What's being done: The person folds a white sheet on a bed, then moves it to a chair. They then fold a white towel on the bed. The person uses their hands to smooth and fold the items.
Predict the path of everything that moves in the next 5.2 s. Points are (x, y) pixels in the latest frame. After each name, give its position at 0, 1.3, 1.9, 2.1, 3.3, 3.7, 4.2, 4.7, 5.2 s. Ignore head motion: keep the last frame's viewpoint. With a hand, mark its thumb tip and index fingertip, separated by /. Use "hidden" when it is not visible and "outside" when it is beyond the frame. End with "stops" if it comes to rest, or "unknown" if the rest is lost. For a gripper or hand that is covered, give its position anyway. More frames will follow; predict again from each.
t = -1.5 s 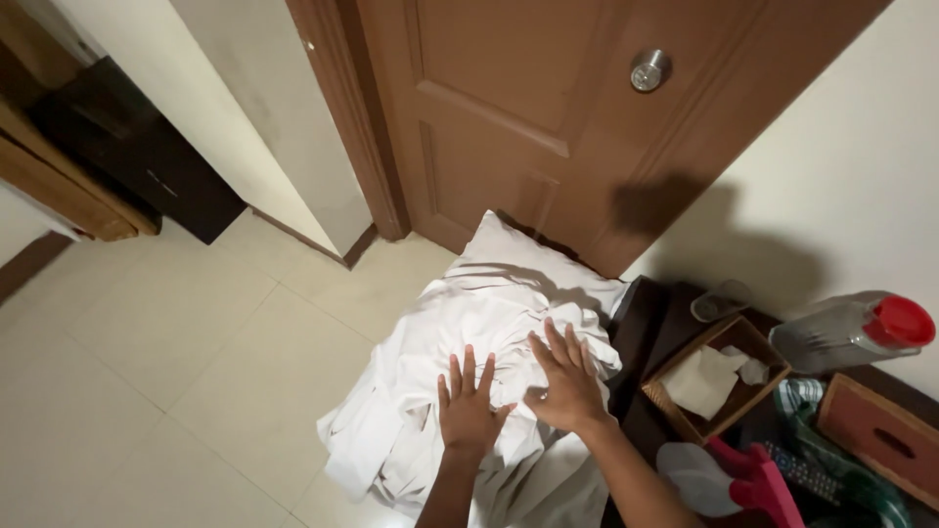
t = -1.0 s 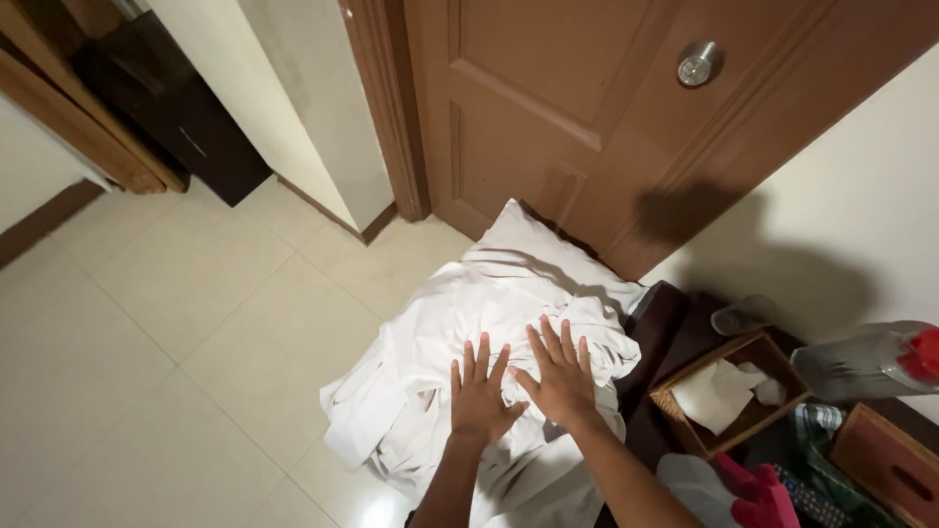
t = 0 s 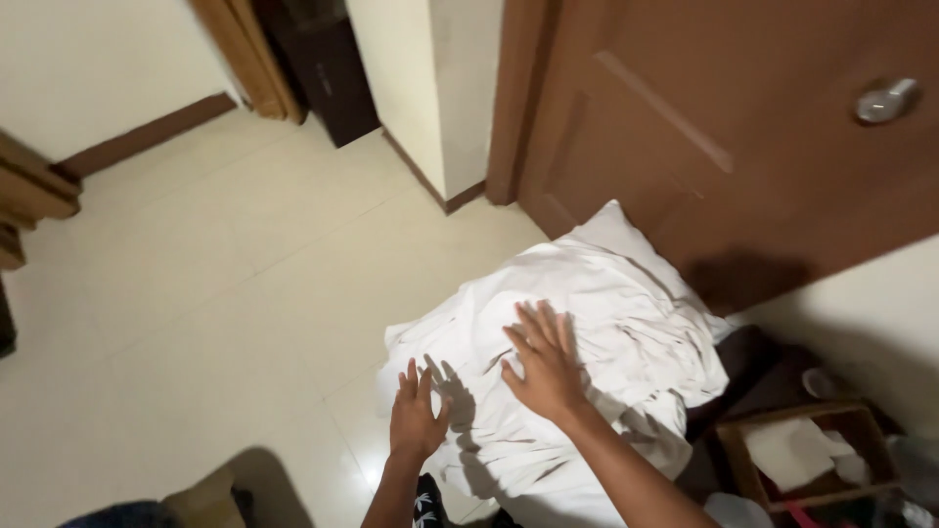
white bed sheet: (555, 364) (534, 355) (545, 387) (546, 390) (555, 365) (557, 353) (563, 366) (579, 415) (579, 415)
left hand: (448, 401)/(425, 368) (404, 385)/(400, 353) (487, 365)/(493, 331) (516, 385)/(502, 342) (598, 378)/(584, 343) (601, 384)/(598, 344) (595, 390)/(587, 346) (526, 428)/(508, 378) outside
right hand: (506, 362)/(508, 328) (455, 342)/(449, 337) (551, 360)/(518, 319) (590, 358)/(564, 315) (602, 354)/(614, 302) (609, 345)/(619, 312) (611, 341)/(620, 310) (593, 370)/(613, 320) (417, 471)/(404, 403)

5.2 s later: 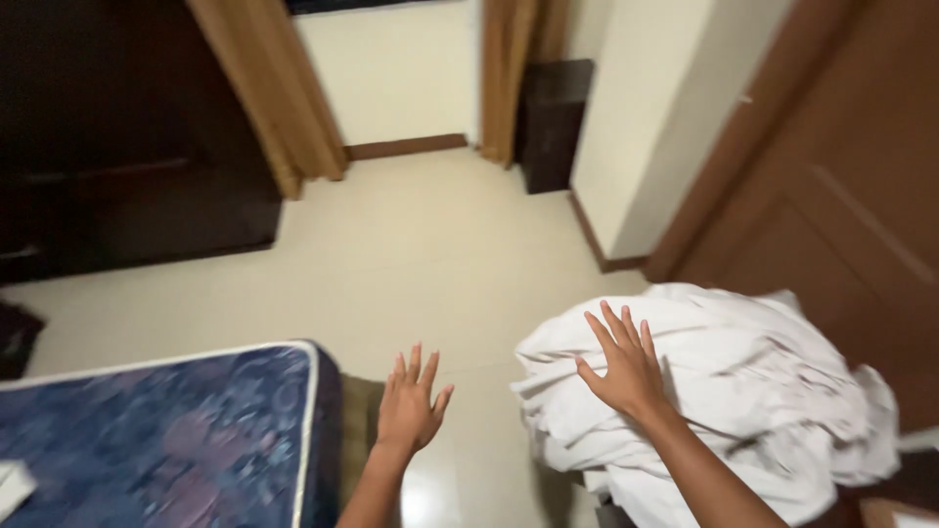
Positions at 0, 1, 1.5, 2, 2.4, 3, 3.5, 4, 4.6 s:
white towel: (12, 487) (12, 487) (12, 487) (12, 487) (12, 487) (12, 487) (12, 487) (12, 487) (25, 508)
left hand: (449, 389)/(433, 352) outside outside outside outside outside outside outside outside
right hand: (579, 362)/(588, 314) (286, 466)/(243, 432) (238, 475)/(187, 457) (186, 434)/(139, 419) (154, 426)/(112, 412) (114, 434)/(70, 427) (58, 453)/(15, 447) (40, 513)/outside (66, 494)/(26, 504)

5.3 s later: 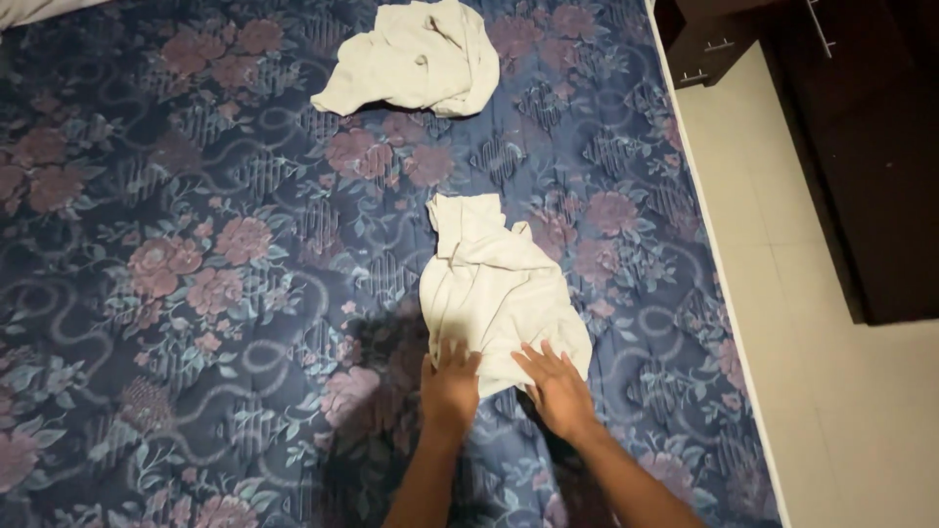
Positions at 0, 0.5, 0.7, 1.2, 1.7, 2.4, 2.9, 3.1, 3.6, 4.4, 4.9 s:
white towel: (502, 298) (500, 344) (499, 356) (501, 361) (501, 359) (484, 368) (475, 359) (471, 358) (479, 365) (490, 361) (500, 365)
left hand: (476, 378)/(475, 354) (481, 447)/(479, 423) (468, 468)/(466, 424) (441, 445)/(442, 432) (477, 459)/(473, 441) (396, 396)/(396, 373) (492, 427)/(500, 398) (474, 418)/(480, 390) (411, 413)/(418, 380) (432, 469)/(442, 428) (493, 484)/(478, 425)
right hand: (530, 388)/(514, 351) (535, 451)/(517, 414) (546, 465)/(532, 422) (504, 492)/(495, 439) (500, 452)/(482, 414) (553, 462)/(533, 421) (508, 438)/(501, 383) (514, 433)/(494, 389) (561, 440)/(545, 399) (555, 424)/(539, 386) (503, 466)/(484, 421)

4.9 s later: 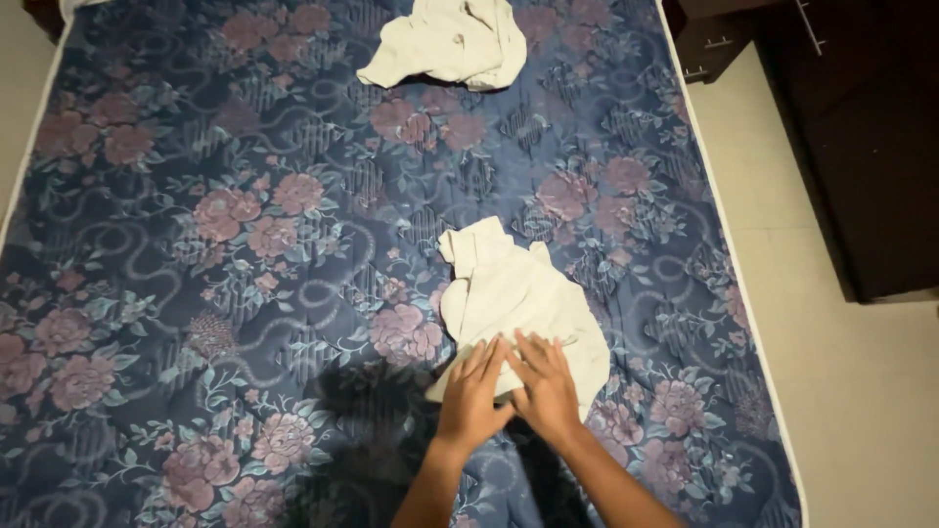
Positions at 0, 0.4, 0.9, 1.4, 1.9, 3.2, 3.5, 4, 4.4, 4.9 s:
white towel: (519, 320) (519, 317) (499, 309) (492, 309) (485, 312) (470, 307) (453, 303) (444, 303) (458, 314) (458, 324)
left hand: (509, 396)/(501, 343) (469, 375)/(479, 334) (496, 393)/(479, 324) (473, 367)/(481, 327) (417, 341)/(415, 311) (478, 350)/(474, 315) (492, 349)/(484, 343) (517, 369)/(517, 354) (503, 367)/(494, 355) (429, 367)/(419, 359)
right hand: (519, 388)/(505, 345) (562, 366)/(548, 323) (526, 371)/(510, 316) (546, 367)/(543, 318) (546, 356)/(542, 304) (539, 357)/(537, 308) (530, 354)/(522, 315) (522, 351)/(520, 322) (550, 338)/(548, 312) (544, 343)/(541, 321)

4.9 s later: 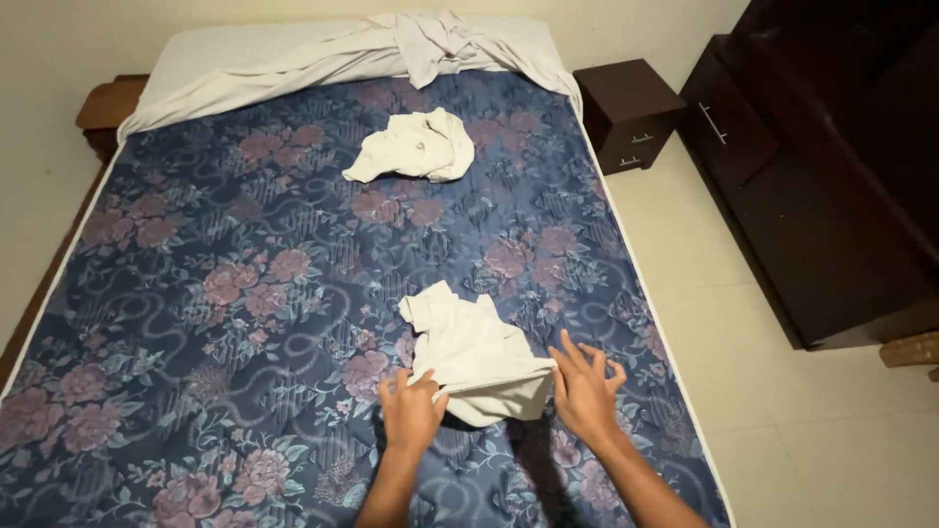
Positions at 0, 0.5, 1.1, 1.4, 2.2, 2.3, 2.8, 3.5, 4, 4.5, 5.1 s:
white towel: (474, 355) (488, 340) (483, 337) (473, 341) (487, 344) (489, 345) (495, 345) (482, 348) (481, 348) (485, 353) (490, 355)
left hand: (445, 398)/(436, 390) (472, 399)/(467, 395) (474, 402)/(473, 388) (467, 395)/(468, 388) (476, 397)/(475, 389) (478, 397)/(473, 390) (466, 381)/(454, 374) (460, 382)/(451, 379) (458, 383)/(454, 383) (492, 385)/(489, 379) (466, 391)/(464, 385)
right hand: (556, 372)/(552, 352) (485, 433)/(485, 370) (500, 408)/(487, 372) (512, 418)/(489, 374) (493, 398)/(482, 377) (492, 395)/(482, 372) (503, 394)/(490, 367) (478, 384)/(467, 352) (511, 389)/(498, 359) (509, 384)/(497, 355) (533, 379)/(522, 348)

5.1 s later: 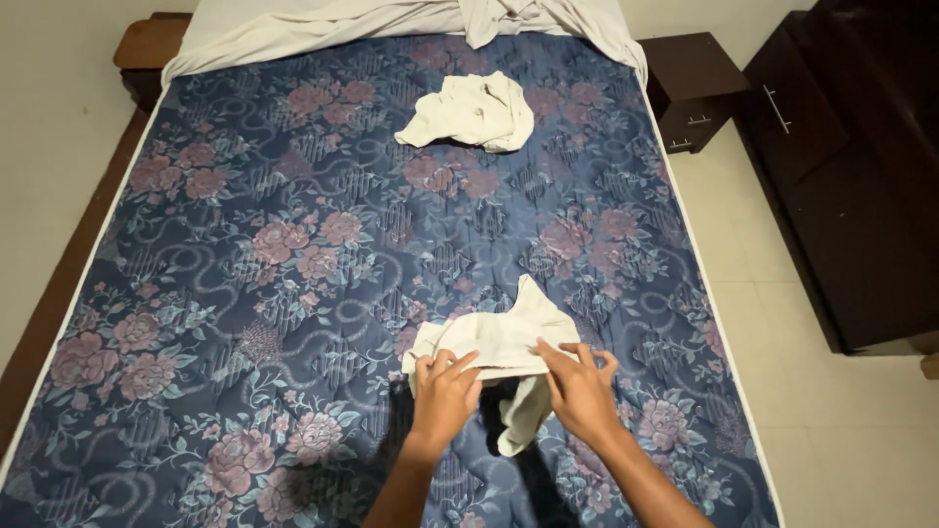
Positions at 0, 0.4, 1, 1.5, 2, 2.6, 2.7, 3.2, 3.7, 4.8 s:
left hand: (479, 384)/(477, 377) (507, 378)/(505, 371) (468, 397)/(464, 385) (484, 398)/(476, 395) (455, 396)/(451, 394) (454, 406)/(451, 397) (459, 409)/(459, 397) (464, 386)/(466, 376) (485, 369)/(477, 364) (482, 374)/(478, 369)
right hand: (547, 373)/(536, 341) (522, 386)/(518, 346) (537, 379)/(523, 357) (494, 401)/(485, 356) (499, 389)/(485, 361) (481, 404)/(466, 373) (482, 407)/(468, 372) (493, 377)/(479, 348) (482, 390)/(487, 341) (504, 374)/(498, 360)

